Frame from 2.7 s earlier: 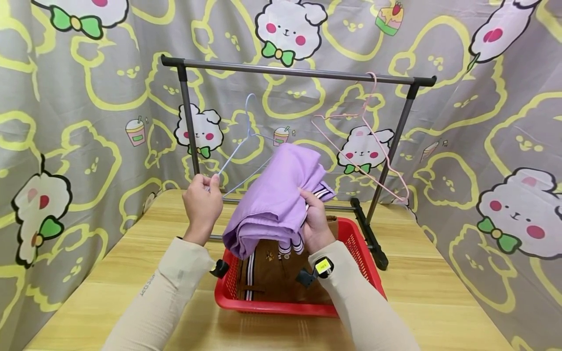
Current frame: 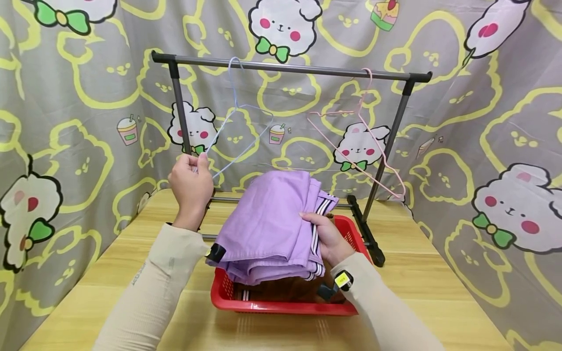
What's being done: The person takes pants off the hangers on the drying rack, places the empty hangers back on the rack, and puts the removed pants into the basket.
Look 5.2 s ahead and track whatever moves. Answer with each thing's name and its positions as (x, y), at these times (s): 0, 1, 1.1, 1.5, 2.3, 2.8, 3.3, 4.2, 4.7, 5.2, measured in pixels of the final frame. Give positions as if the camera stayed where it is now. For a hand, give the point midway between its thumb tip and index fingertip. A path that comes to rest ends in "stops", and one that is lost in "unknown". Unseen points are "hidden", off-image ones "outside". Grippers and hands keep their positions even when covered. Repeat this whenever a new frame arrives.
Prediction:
folded purple pants: (270, 226) (277, 233) (278, 233) (280, 234) (283, 236) (284, 239) (287, 241) (293, 243) stops
left hand: (201, 159) (203, 147) (204, 147) (207, 151) (214, 156) (211, 166) (213, 187) (251, 236) (257, 235) (263, 245)
right hand: (297, 215) (307, 222) (308, 223) (311, 225) (317, 229) (319, 232) (324, 235) (330, 236) (346, 221) (327, 221)

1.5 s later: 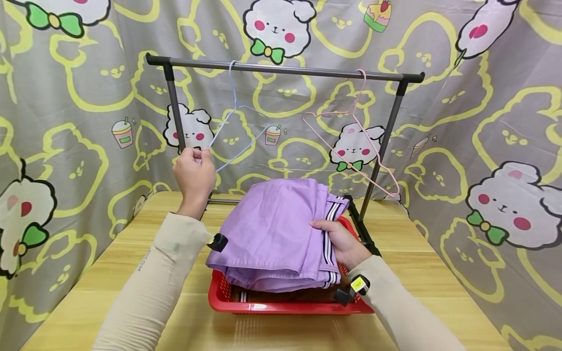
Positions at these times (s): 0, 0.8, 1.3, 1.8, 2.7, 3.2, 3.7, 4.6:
folded purple pants: (277, 235) (279, 236) (281, 239) (284, 242) (290, 243) (289, 244) (291, 245) (291, 248)
left hand: (203, 152) (210, 158) (207, 168) (209, 189) (248, 237) (254, 236) (260, 246) (262, 255)
right hand: (308, 225) (313, 229) (316, 232) (321, 235) (327, 236) (342, 221) (323, 221) (309, 247)

